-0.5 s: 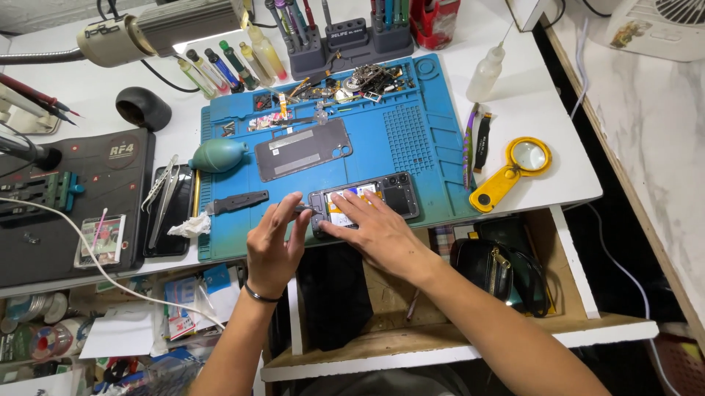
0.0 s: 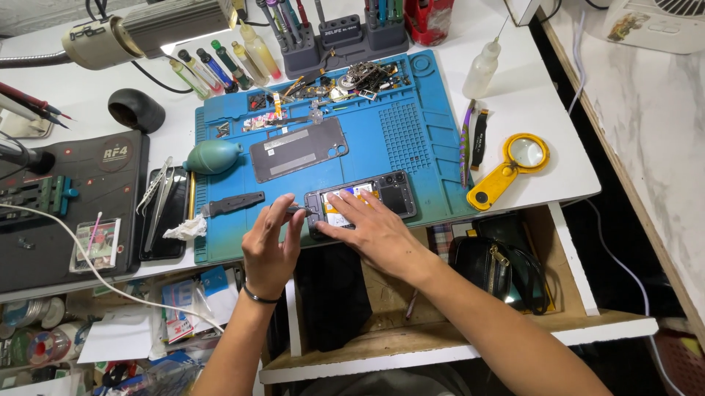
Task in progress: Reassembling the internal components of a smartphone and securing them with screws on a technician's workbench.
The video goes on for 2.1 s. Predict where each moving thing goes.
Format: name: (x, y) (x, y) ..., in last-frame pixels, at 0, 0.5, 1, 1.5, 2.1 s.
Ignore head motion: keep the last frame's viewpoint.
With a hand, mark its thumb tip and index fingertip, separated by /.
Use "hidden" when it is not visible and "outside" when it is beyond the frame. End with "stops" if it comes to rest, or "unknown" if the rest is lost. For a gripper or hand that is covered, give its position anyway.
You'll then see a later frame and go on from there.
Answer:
left hand: (300, 215)/(292, 193) (301, 216)/(294, 194) (314, 205)/(297, 179) (312, 204)/(305, 184) (311, 201)/(307, 180)

